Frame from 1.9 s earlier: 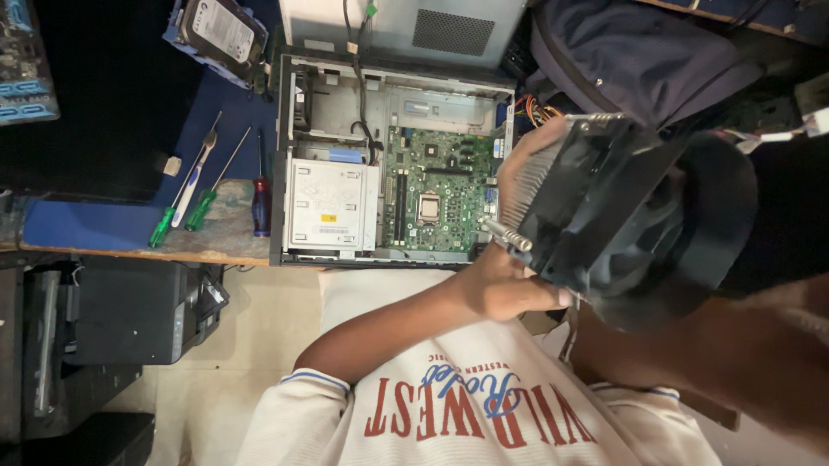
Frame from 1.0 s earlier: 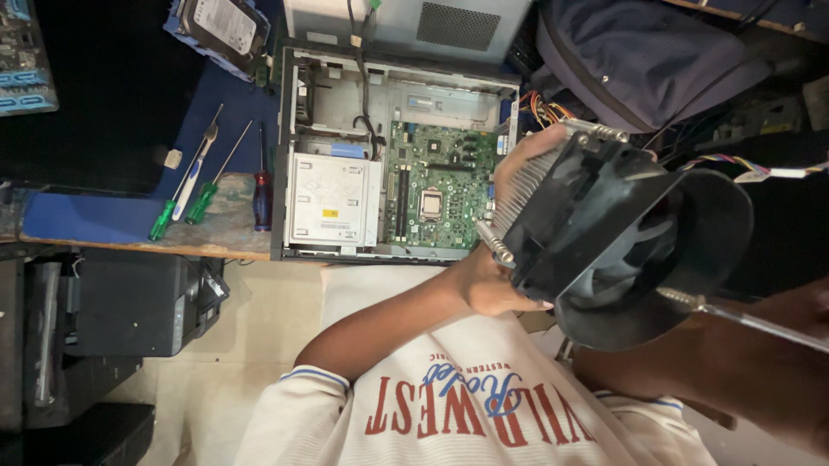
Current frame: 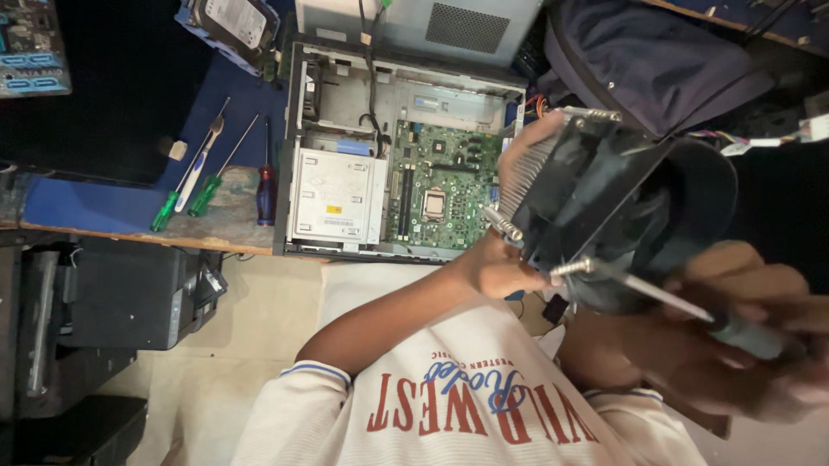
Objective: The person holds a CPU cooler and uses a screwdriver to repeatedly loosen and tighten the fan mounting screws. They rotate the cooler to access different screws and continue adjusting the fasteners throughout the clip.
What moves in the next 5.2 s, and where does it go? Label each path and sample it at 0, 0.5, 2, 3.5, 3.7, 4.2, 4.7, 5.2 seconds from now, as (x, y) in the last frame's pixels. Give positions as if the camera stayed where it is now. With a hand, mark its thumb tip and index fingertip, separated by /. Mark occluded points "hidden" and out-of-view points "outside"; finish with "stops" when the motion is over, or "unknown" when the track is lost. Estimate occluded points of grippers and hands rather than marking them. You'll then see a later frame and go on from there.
CPU cooler with black fan and metal heatsink: (609, 207) (612, 212) (576, 142) (565, 135) stops
long screwdriver with dark green and black handle: (710, 318) (700, 298) (659, 308) (593, 297) (604, 295) stops
spring-loaded metal mounting screw: (573, 268) (549, 239) hidden hidden hidden hidden hidden hidden
left hand: (553, 281)/(569, 260) (557, 284)/(567, 263) (534, 245)/(481, 125) (543, 227)/(555, 206) (549, 225)/(552, 222) (510, 206)/(545, 153) (484, 183)/(536, 140) (484, 177)/(538, 128)
right hand: (748, 342)/(798, 309) (754, 334)/(727, 302) (758, 319)/(791, 321) (622, 335)/(658, 338) (626, 333)/(682, 342) (621, 312)/(662, 330) (625, 307)/(659, 326) (620, 312)/(657, 333)

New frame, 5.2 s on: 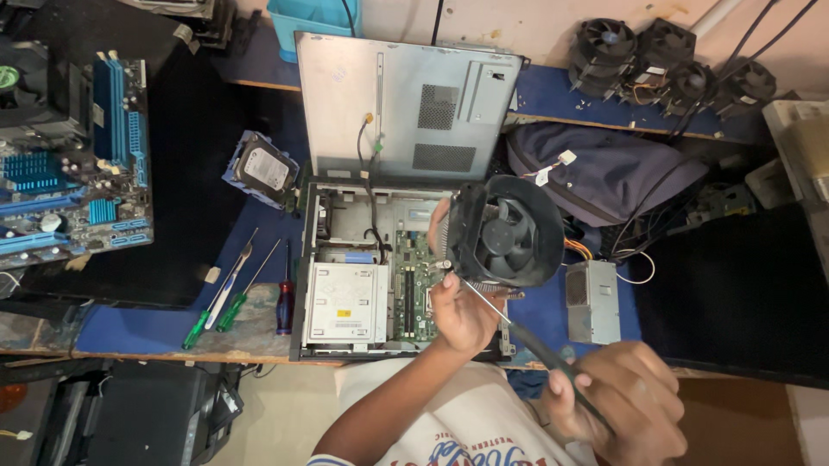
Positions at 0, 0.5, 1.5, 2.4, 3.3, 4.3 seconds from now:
CPU cooler with black fan and metal heatsink: (501, 233) (498, 235) (496, 241) (486, 242) (482, 244) (493, 239)
long screwdriver with dark green and black handle: (534, 346) (547, 359) (560, 290) (552, 265) (529, 276) (560, 221)
left hand: (447, 271)/(485, 232) (443, 278)/(483, 238) (442, 283)/(471, 236) (437, 283)/(433, 208) (438, 286)/(435, 211) (501, 285)/(438, 205)
right hand: (551, 361)/(580, 374) (595, 373)/(647, 372) (555, 326)/(578, 318) (510, 260)/(542, 243) (494, 276)/(519, 259) (563, 206)/(591, 191)

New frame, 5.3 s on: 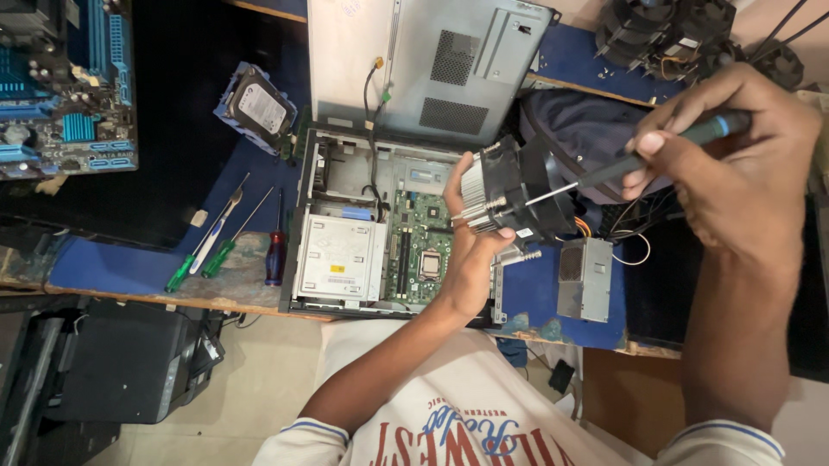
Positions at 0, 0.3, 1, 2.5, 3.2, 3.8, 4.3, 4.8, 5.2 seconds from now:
CPU cooler with black fan and metal heatsink: (516, 194) (518, 209) (456, 299) (457, 278) (457, 280) (455, 279) (451, 279) (456, 277) (464, 276)
long screwdriver with dark green and black handle: (622, 166) (620, 165) (517, 282) (514, 279) (513, 280) (511, 280) (510, 276) (514, 278) (525, 280)
left hand: (507, 238)/(468, 152) (513, 227)/(476, 162) (454, 297)/(438, 262) (461, 301)/(438, 245) (459, 304)/(443, 242) (456, 303)/(445, 244) (450, 295)/(440, 244) (454, 301)/(441, 239) (459, 300)/(449, 239)
right hand: (651, 132)/(678, 126) (645, 138)/(667, 145) (524, 278)/(541, 267) (526, 272)/(539, 265) (525, 283)/(541, 268) (524, 275)/(537, 267) (518, 275)/(534, 265) (524, 277)/(538, 267) (536, 282)/(555, 270)

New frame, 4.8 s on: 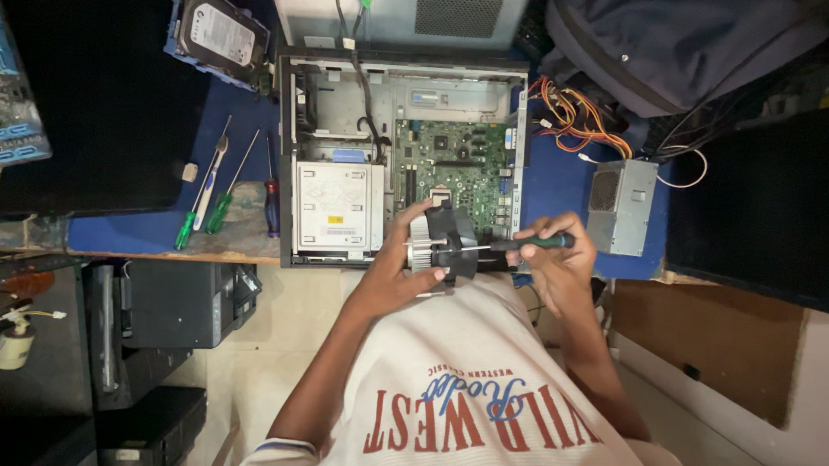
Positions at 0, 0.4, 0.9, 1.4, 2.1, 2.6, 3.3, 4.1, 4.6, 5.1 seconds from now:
CPU cooler with black fan and metal heatsink: (443, 246) (450, 247) (444, 251) (444, 247) (437, 243) (438, 258) (439, 259) (435, 261) (443, 249) (449, 248)
long screwdriver with dark green and black handle: (513, 245) (526, 247) (518, 244) (517, 243) (514, 236) (508, 257) (512, 262) (511, 268) (510, 247) (513, 251)
left hand: (441, 274)/(425, 201) (444, 276)/(433, 202) (448, 269)/(434, 210) (446, 264)/(431, 207) (439, 255)/(427, 203) (439, 264)/(437, 212) (440, 268)/(435, 217) (433, 274)/(430, 221) (438, 259)/(436, 203) (449, 267)/(445, 207)
right hand: (525, 244)/(543, 230) (540, 249)/(564, 235) (531, 246)/(552, 235) (529, 242)/(551, 234) (515, 240)/(536, 229) (519, 260)/(518, 238) (514, 280)/(518, 252) (503, 288)/(504, 257) (516, 257)/(520, 239) (516, 258)/(517, 271)

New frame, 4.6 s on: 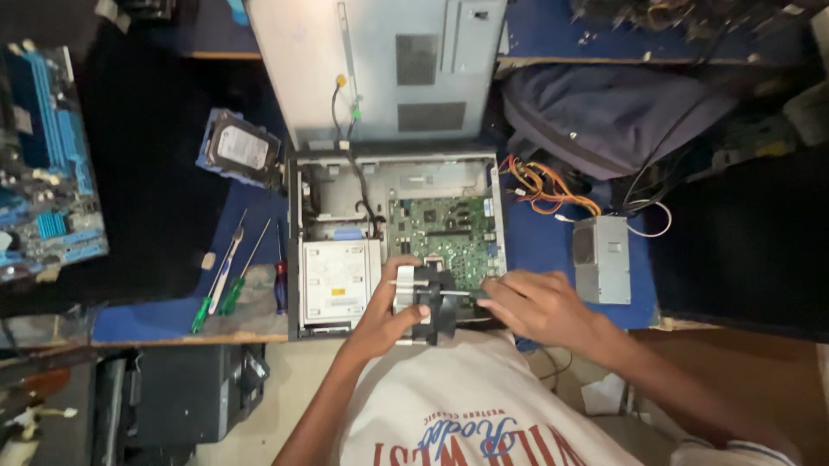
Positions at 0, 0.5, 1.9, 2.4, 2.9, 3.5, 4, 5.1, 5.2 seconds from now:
CPU cooler with black fan and metal heatsink: (427, 303) (430, 300) (407, 287) (410, 299) (392, 300) (410, 299) (417, 290) (422, 304) (422, 305)
long screwdriver with dark green and black handle: (479, 294) (487, 300) (438, 310) (383, 354) (336, 345) (414, 344) (464, 285) (475, 294) (478, 297)
left hand: (423, 312)/(418, 265) (432, 317)/(424, 266) (372, 288)/(402, 235) (355, 301)/(403, 248) (359, 303)/(412, 253) (362, 302)/(403, 252) (404, 301)/(411, 252) (420, 313)/(414, 267) (420, 315)/(414, 270)
right hand: (486, 303)/(486, 286) (489, 305)/(494, 317) (477, 367)/(431, 244) (575, 305)/(506, 209) (572, 309)/(508, 212) (493, 440)/(488, 299) (477, 302)/(488, 286) (492, 290)/(494, 279) (490, 303)/(496, 286)

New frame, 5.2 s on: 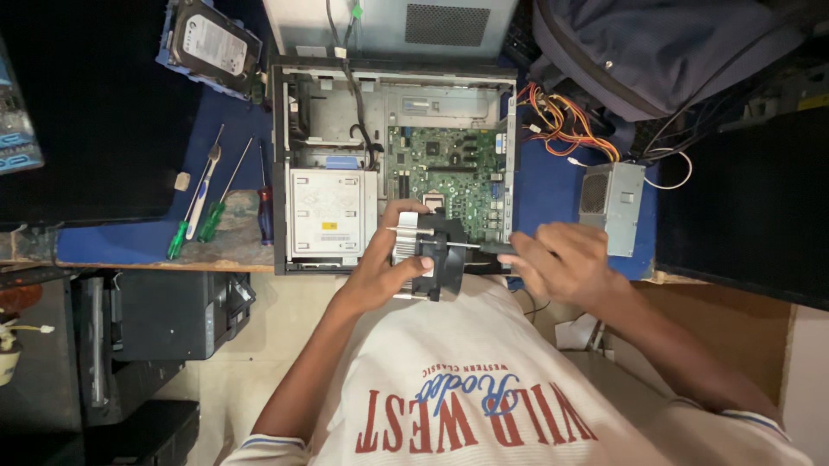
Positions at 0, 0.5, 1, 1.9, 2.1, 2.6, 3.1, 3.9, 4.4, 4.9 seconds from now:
CPU cooler with black fan and metal heatsink: (430, 254) (432, 255) (432, 253) (427, 255) (428, 260) (425, 257) (427, 270) stops
left hand: (428, 264)/(424, 212) (431, 265)/(426, 210) (432, 270)/(421, 210) (428, 266)/(419, 215) (424, 261)/(424, 219) (426, 269)/(416, 217) (426, 268)/(426, 230) (418, 258)/(424, 229) (419, 258)/(426, 233) (424, 268)/(418, 231)
right hand: (509, 256)/(519, 238) (504, 256)/(517, 237) (503, 260)/(502, 252) (496, 257)/(490, 238) (499, 249)/(507, 233) (498, 256)/(491, 246) (499, 258)/(512, 236) (501, 240)/(503, 222) (491, 243)/(501, 222) (490, 258)/(499, 245)

